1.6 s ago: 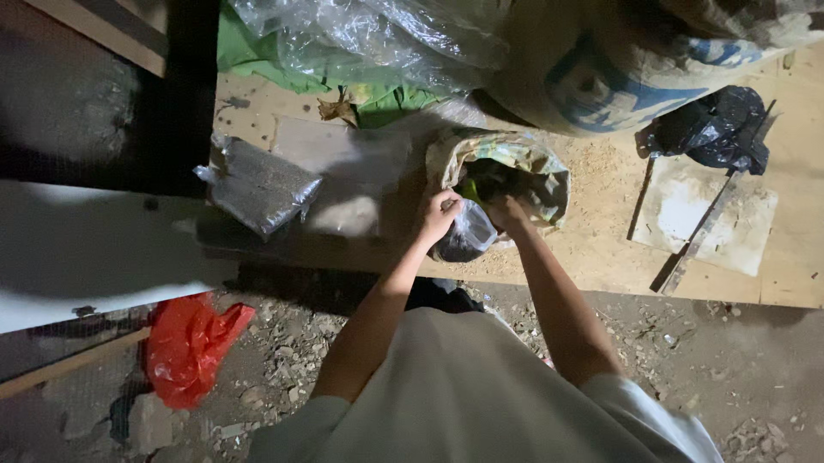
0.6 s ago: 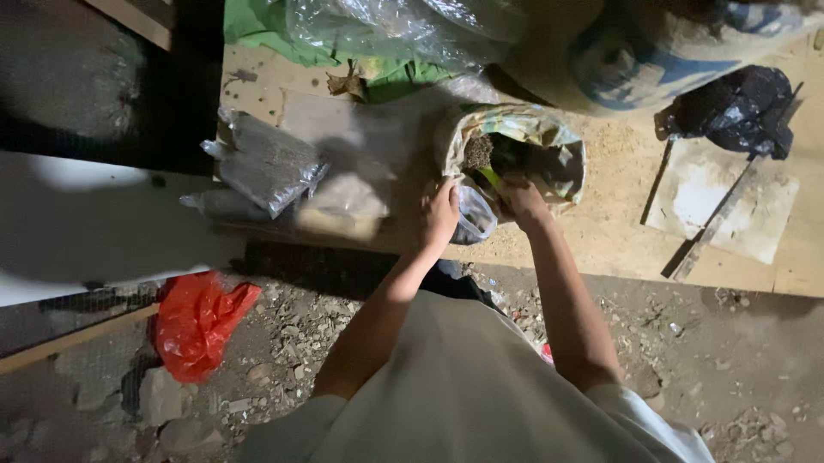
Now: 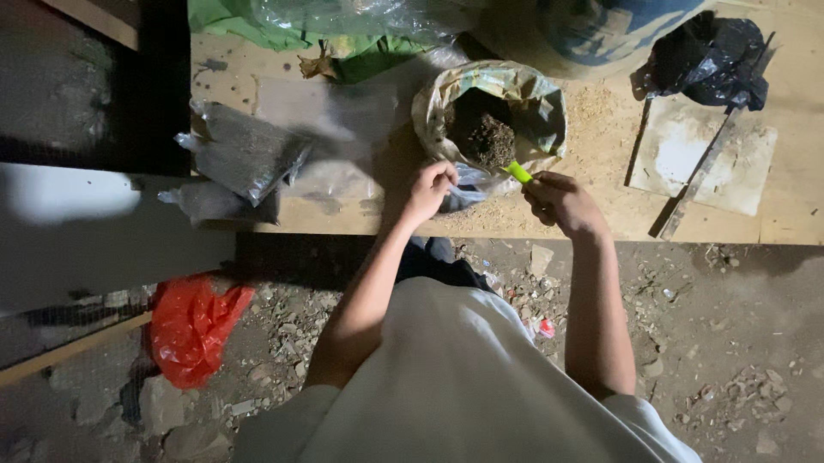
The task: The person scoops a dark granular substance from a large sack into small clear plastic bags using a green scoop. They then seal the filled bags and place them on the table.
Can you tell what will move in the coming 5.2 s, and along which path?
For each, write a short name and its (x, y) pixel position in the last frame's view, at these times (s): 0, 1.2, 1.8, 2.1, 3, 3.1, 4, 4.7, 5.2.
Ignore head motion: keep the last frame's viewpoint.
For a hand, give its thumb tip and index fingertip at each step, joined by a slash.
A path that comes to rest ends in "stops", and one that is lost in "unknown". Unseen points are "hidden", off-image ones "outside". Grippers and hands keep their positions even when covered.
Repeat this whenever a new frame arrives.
green plastic scoop: (500, 153) (484, 180) (474, 170) (487, 158) (488, 114) (469, 119) (463, 117) (472, 138) (455, 149)
small clear plastic bag: (460, 190) (459, 189) (448, 187) (443, 187) (453, 179) (455, 183) (438, 173) (432, 173) (426, 165)
left hand: (450, 179)/(454, 180) (449, 174)/(455, 151) (434, 167)/(439, 150) (426, 160)/(423, 158) (450, 145)/(450, 133) (451, 147)/(451, 137) (426, 152)/(431, 141) (423, 139)/(419, 140) (424, 124)/(421, 126)
right hand: (535, 185)/(528, 189) (516, 185)/(515, 193) (504, 181)/(512, 183) (525, 173)/(525, 182) (477, 130)/(470, 128) (469, 135)/(464, 134) (479, 149)/(476, 151) (503, 181)/(497, 181) (484, 190)/(477, 182)

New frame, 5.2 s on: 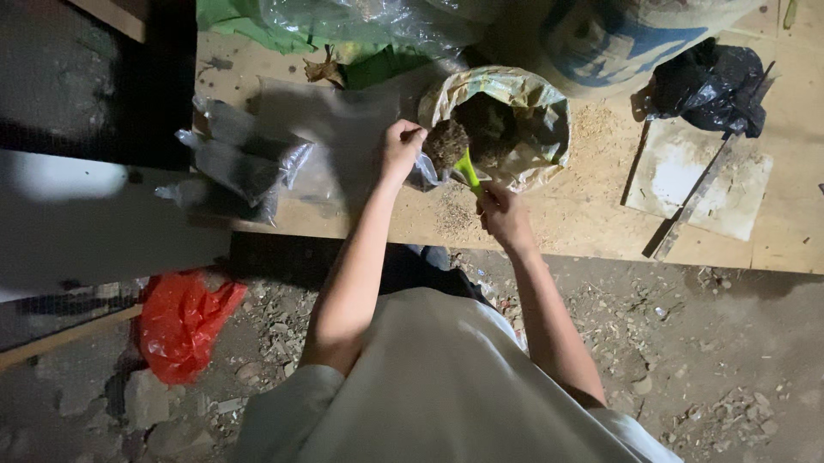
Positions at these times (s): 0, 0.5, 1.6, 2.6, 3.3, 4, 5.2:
green plastic scoop: (456, 154) (451, 142) (484, 138) (516, 104) (516, 104) (516, 104) (526, 144)
small clear plastic bag: (425, 170) (419, 168) (433, 180) (452, 181) (446, 180) (449, 189) (473, 195)
open printed woven sack: (496, 126) (496, 126) (496, 126) (497, 124) (501, 105) (497, 119) (524, 136)
left hand: (424, 130)/(421, 131) (412, 131)/(412, 131) (417, 163)/(410, 166) (445, 159)/(439, 159) (432, 161)/(422, 145) (439, 166)/(432, 152) (469, 173)/(464, 173)
right hand: (481, 197)/(475, 188) (473, 190)/(472, 187) (504, 172)/(504, 175) (544, 159)/(546, 146) (540, 139)/(546, 122) (546, 146)/(548, 134) (529, 160)/(535, 166)

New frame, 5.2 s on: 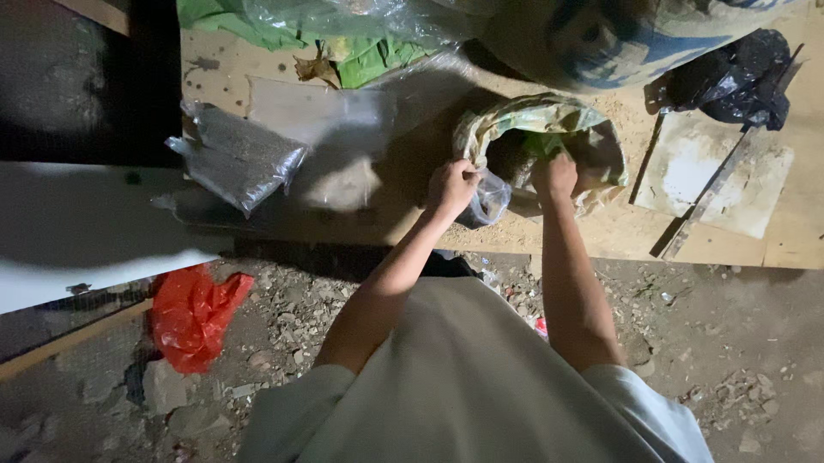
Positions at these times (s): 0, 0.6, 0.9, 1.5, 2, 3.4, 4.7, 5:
green plastic scoop: (541, 147) (513, 164) (512, 145) (532, 137) (520, 160) (500, 158) hidden (498, 142)
small clear plastic bag: (484, 199) (500, 213) (483, 202) (450, 184) (450, 172) (441, 161) (497, 181) (459, 161)
left hand: (479, 176)/(475, 176) (493, 190)/(486, 190) (470, 183)/(468, 185) (432, 159)/(426, 151) (445, 168)/(444, 154) (421, 146)/(422, 136) (500, 160)/(505, 162) (454, 139)/(462, 139)
right hand: (543, 160)/(550, 165) (491, 155)/(498, 160) (508, 143)/(520, 154) (548, 164)/(551, 164) (556, 190)/(545, 194) (524, 198)/(524, 191) (504, 152)/(504, 154) (510, 149)/(516, 156)

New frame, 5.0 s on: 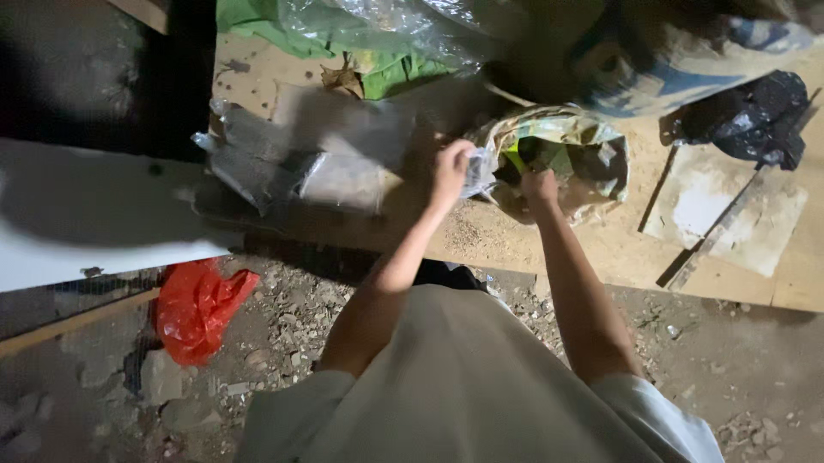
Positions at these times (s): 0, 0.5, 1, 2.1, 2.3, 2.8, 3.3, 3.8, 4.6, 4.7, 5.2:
green plastic scoop: (515, 157) (536, 174) (512, 177) (554, 163) (561, 160) (539, 158) (529, 158) (519, 158) (540, 172) (541, 173) (488, 172)
small clear plastic bag: (475, 172) (462, 177) (469, 171) (470, 162) (479, 167) (488, 180) (489, 186) (461, 172) (463, 166) (464, 166) (467, 159)
left hand: (472, 150)/(480, 151) (452, 150)/(449, 144) (461, 146)/(459, 146) (462, 139)/(459, 137) (474, 148)/(469, 146) (495, 170)/(491, 168) (493, 175)/(489, 171) (456, 151)/(454, 149) (448, 151)/(443, 145) (449, 151)/(445, 146) (456, 142)/(452, 138)
right hand: (526, 165)/(532, 173) (547, 212)/(547, 207) (534, 219)/(532, 214) (577, 190)/(574, 195) (572, 178)/(574, 188) (531, 180)/(537, 186) (510, 172)/(508, 160) (529, 163)/(524, 159) (566, 210)/(559, 213) (570, 212)/(564, 216) (506, 199)/(506, 200)

